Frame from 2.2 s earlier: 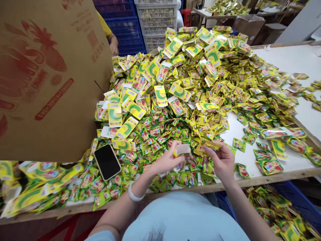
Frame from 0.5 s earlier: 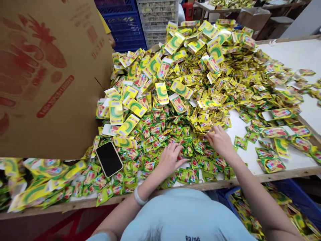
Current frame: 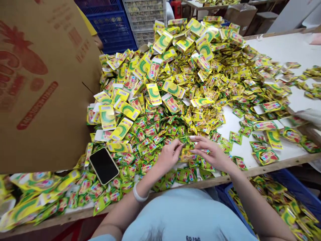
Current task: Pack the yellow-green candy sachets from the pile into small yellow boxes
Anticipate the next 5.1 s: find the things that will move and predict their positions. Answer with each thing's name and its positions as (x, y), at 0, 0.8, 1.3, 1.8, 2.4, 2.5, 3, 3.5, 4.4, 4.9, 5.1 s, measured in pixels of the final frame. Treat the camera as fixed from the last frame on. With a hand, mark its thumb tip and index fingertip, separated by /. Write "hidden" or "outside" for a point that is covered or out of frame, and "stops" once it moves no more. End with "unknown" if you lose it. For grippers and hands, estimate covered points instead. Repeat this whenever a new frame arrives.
small yellow candy box: (122, 129) (122, 129) (164, 147) (177, 162) (266, 123) (243, 117) stops
small yellow candy box: (119, 147) (119, 147) (119, 147) (119, 147) (119, 147) (119, 147) (119, 147) (119, 147) (172, 152) (177, 161) (178, 160)
bunch of yellow-green candy sachets: (187, 152) (193, 147) (189, 139) (186, 157) hidden hidden hidden hidden hidden hidden hidden
bunch of yellow-green candy sachets: hidden hidden hidden hidden hidden hidden (191, 151) (182, 149) (200, 135) (185, 155) (187, 152)
left hand: (181, 144)/(181, 149) (130, 136)/(123, 125) (176, 155)/(174, 150) (188, 174)/(190, 156) (188, 150)/(194, 141) (188, 148)/(192, 146) (184, 142)/(182, 137) (182, 149)/(183, 150) (189, 165)/(183, 160) (190, 172)/(186, 163) (189, 176)/(188, 164)
right hand: (195, 151)/(195, 155) (193, 150)/(191, 148) (191, 142)/(190, 138) (188, 163)/(183, 162) (247, 134)/(250, 130) (220, 136)/(219, 131) (198, 146)/(198, 151) (184, 150)/(182, 138) (195, 144)/(196, 139) (191, 157)/(184, 156) (193, 155)/(190, 156)

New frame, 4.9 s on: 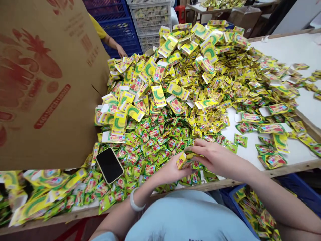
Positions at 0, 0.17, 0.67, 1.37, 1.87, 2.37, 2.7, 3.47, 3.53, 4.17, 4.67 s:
small yellow candy box: (183, 161) (184, 160) (190, 168) (268, 138) stops
small yellow candy box: (119, 124) (119, 124) (119, 124) (119, 124) (119, 124) (119, 124) (119, 124) (167, 157) (169, 153) (184, 155) (187, 161)
bunch of yellow-green candy sachets: hidden hidden hidden hidden (213, 134) (189, 150) (189, 154) (182, 152) (181, 154) (197, 146) (196, 154)
left hand: (195, 173)/(191, 164) (194, 176)/(193, 164) (198, 187)/(198, 172) (189, 154)/(182, 149) (180, 149)/(181, 151) (189, 148)/(185, 142) (171, 152)/(174, 146) (162, 166)/(165, 148) (165, 167)/(168, 145) (200, 169)/(195, 155) (201, 180)/(196, 168)
right hand: (197, 157)/(189, 156) (198, 156)/(195, 157) (201, 170)/(197, 178) (230, 131)/(233, 126) (216, 134)/(210, 137) (197, 148)/(196, 144) (192, 153)/(189, 151) (188, 161)/(178, 159) (186, 161)/(177, 160) (202, 148)/(197, 144) (198, 155)/(196, 155)

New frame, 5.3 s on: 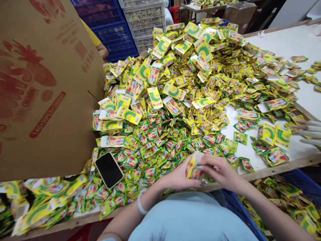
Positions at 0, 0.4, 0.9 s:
bunch of yellow-green candy sachets: hidden (207, 127) (189, 155)
left hand: (202, 183)/(201, 155) (178, 149)/(183, 138) (181, 144)/(182, 146)
right hand: (207, 163)/(204, 166) (211, 132)/(209, 128) (197, 150)/(200, 155)

